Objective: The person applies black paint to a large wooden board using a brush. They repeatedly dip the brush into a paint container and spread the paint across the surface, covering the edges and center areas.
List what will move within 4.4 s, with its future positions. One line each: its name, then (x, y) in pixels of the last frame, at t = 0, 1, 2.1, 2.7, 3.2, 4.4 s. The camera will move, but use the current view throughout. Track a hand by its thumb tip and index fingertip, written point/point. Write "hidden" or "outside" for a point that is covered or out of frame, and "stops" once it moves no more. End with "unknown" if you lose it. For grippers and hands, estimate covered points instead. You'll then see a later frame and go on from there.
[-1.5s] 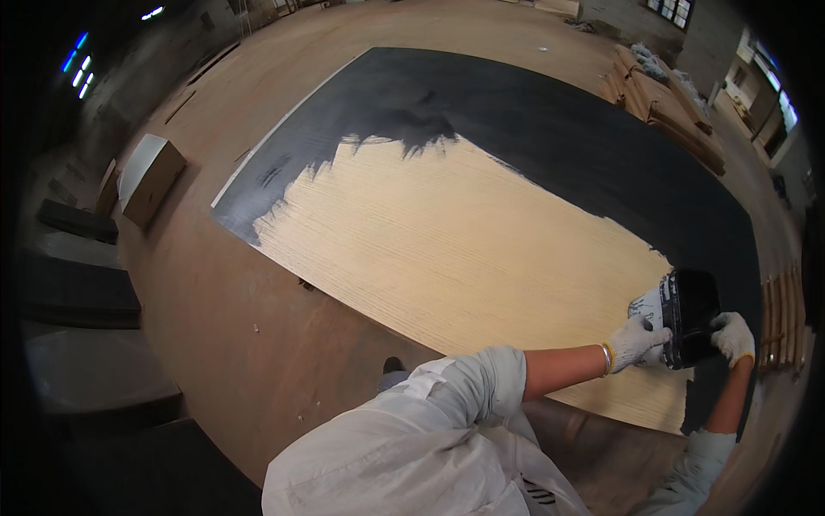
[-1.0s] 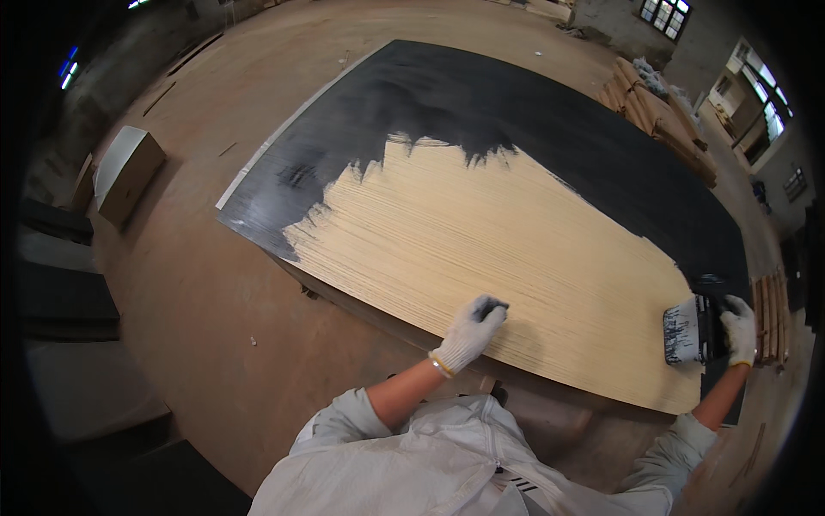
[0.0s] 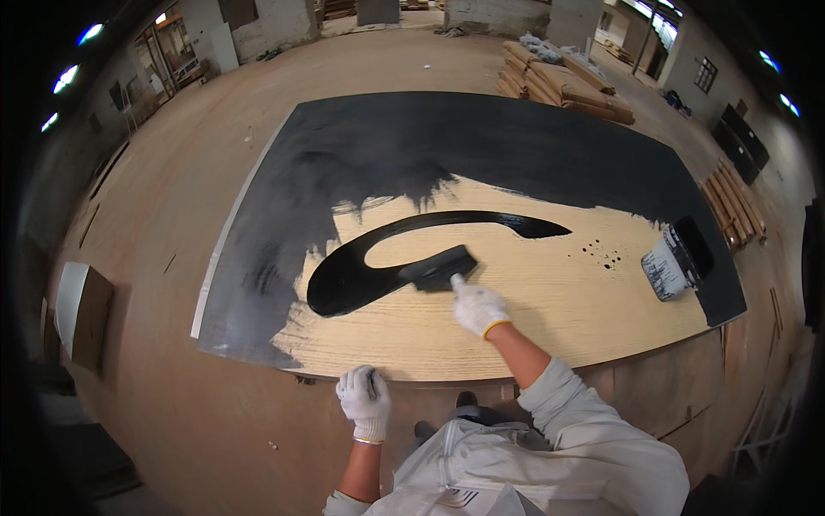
wide black paint brush: (441, 270) (575, 257) (428, 207) (337, 261) (345, 281) (481, 202)
left hand: (374, 375)/(372, 370) (374, 361)/(374, 356) (375, 360)/(370, 356) (368, 358)/(364, 355) (402, 366)/(397, 359) (405, 370)/(404, 358)
right hand: (459, 297)/(459, 282) (584, 285)/(586, 269) (446, 225)/(445, 212) (360, 273)/(355, 265) (382, 286)/(371, 277) (489, 221)/(490, 216)

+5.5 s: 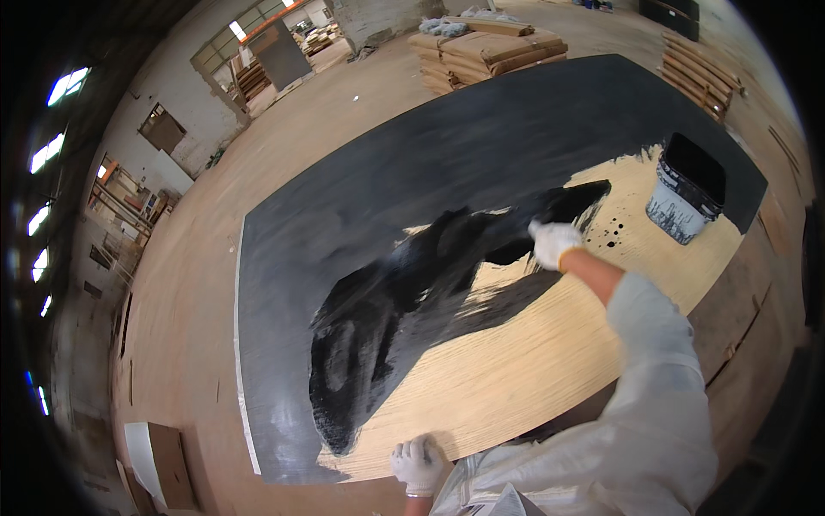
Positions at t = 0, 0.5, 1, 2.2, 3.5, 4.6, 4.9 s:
wide black paint brush: (518, 219) (596, 191) (598, 179) (528, 281) (610, 233) (389, 390) (456, 304)
left hand: (426, 445)/(427, 439) (423, 442)/(423, 438) (418, 443)/(419, 439) (423, 442)/(421, 436) (422, 446)/(420, 440) (442, 445)/(435, 437) (446, 461)/(442, 452)
right hand: (543, 237)/(542, 232) (618, 197)/(617, 195) (623, 197)/(622, 192) (563, 275)/(553, 270) (648, 223)/(629, 215) (433, 379)/(414, 368) (486, 314)/(468, 295)

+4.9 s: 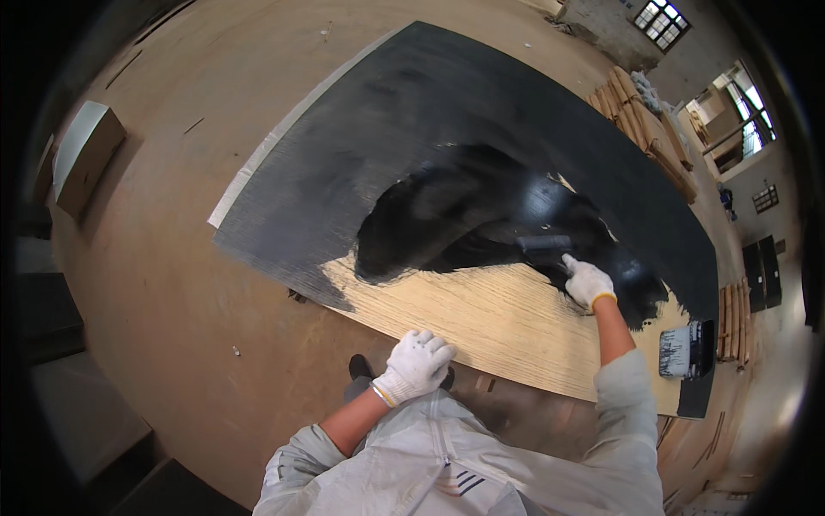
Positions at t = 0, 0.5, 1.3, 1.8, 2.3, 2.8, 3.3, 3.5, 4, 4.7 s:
wide black paint brush: (548, 252) (407, 253) (400, 283) (350, 281) (379, 298) (368, 295) (395, 314) (458, 321) (413, 276) (429, 257)
left hand: (441, 364)/(449, 353) (401, 383)/(403, 374) (307, 414)/(311, 416) (335, 442)/(340, 444) (420, 485)/(425, 485) (413, 485)/(417, 486) (404, 481)/(407, 482) (404, 485)/(407, 485) (401, 485)/(405, 484) (394, 484)/(397, 483)
right hand: (566, 278)/(557, 254) (446, 280)/(425, 253) (441, 294)/(426, 271) (391, 254)/(368, 260) (398, 259)/(376, 275) (394, 255)/(374, 270) (430, 277)/(411, 290) (478, 282)/(464, 295) (441, 244)/(419, 254) (459, 229)/(437, 239)

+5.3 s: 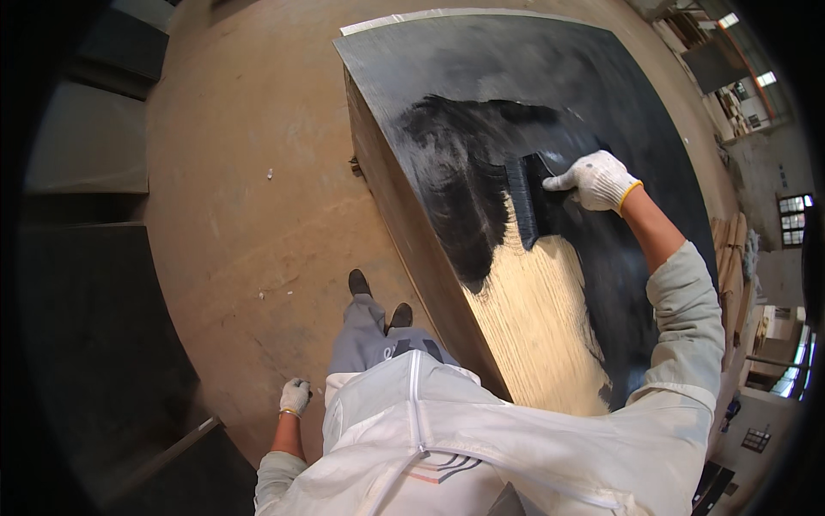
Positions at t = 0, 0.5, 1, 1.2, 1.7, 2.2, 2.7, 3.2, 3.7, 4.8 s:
wide black paint brush: (531, 196) (524, 248) (513, 264) (506, 301) (461, 231) (497, 293) (526, 289) (518, 260) (513, 276) (532, 361)
left hand: (306, 381)/(308, 384) (300, 390)/(302, 394) (301, 380)/(304, 383) (303, 394)/(307, 395) (310, 428)/(313, 428) (309, 426)/(312, 429) (316, 424)/(320, 425) (318, 436)/(321, 437) (319, 430)/(322, 431) (336, 443)/(338, 445)
right hand: (576, 197)/(549, 188) (573, 241)/(547, 234) (556, 262)/(529, 257) (556, 290)/(526, 290) (510, 216)/(483, 219) (537, 286)/(521, 285) (552, 286)/(555, 274) (559, 251)/(535, 251) (553, 266)/(532, 268) (564, 359)/(552, 353)

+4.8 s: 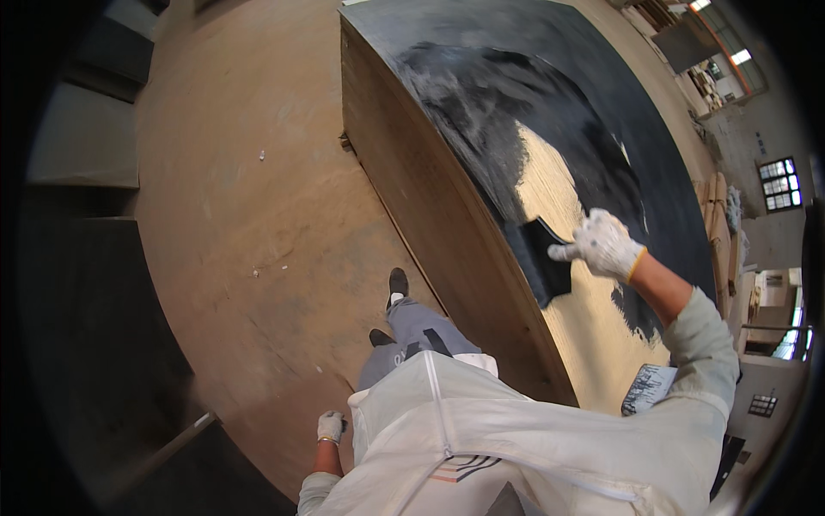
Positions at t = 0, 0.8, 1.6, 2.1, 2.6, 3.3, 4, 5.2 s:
wide black paint brush: (541, 259) (553, 144) (527, 179) (544, 190) (547, 155) (543, 167) (526, 153) (523, 222)
left hand: (339, 410)/(342, 413) (305, 364)/(307, 369) (473, 197)/(494, 174) (516, 170)/(520, 167) (528, 156)/(525, 148) (531, 141)/(521, 136) (510, 127)/(502, 125) (502, 191)/(504, 188)
right hand: (572, 250)/(560, 250) (590, 153)/(566, 141) (506, 187)/(504, 178) (586, 348)/(593, 341) (583, 388)/(599, 384) stops

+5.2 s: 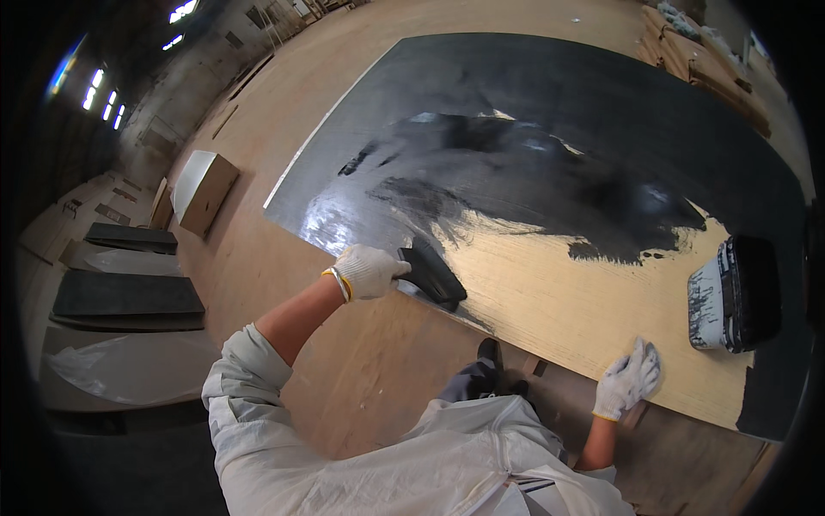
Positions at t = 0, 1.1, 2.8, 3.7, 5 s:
wide black paint brush: (431, 272) (413, 276) (359, 154) (393, 132) (498, 121)
left hand: (387, 271)/(397, 264) (375, 279)/(381, 270) (337, 163)/(341, 164) (368, 133)/(375, 133) (474, 115)/(475, 117)
right hand: (628, 356)/(643, 338) (625, 358)/(640, 338) (639, 368)/(655, 351) (638, 370)/(655, 350) (625, 367)/(647, 346)

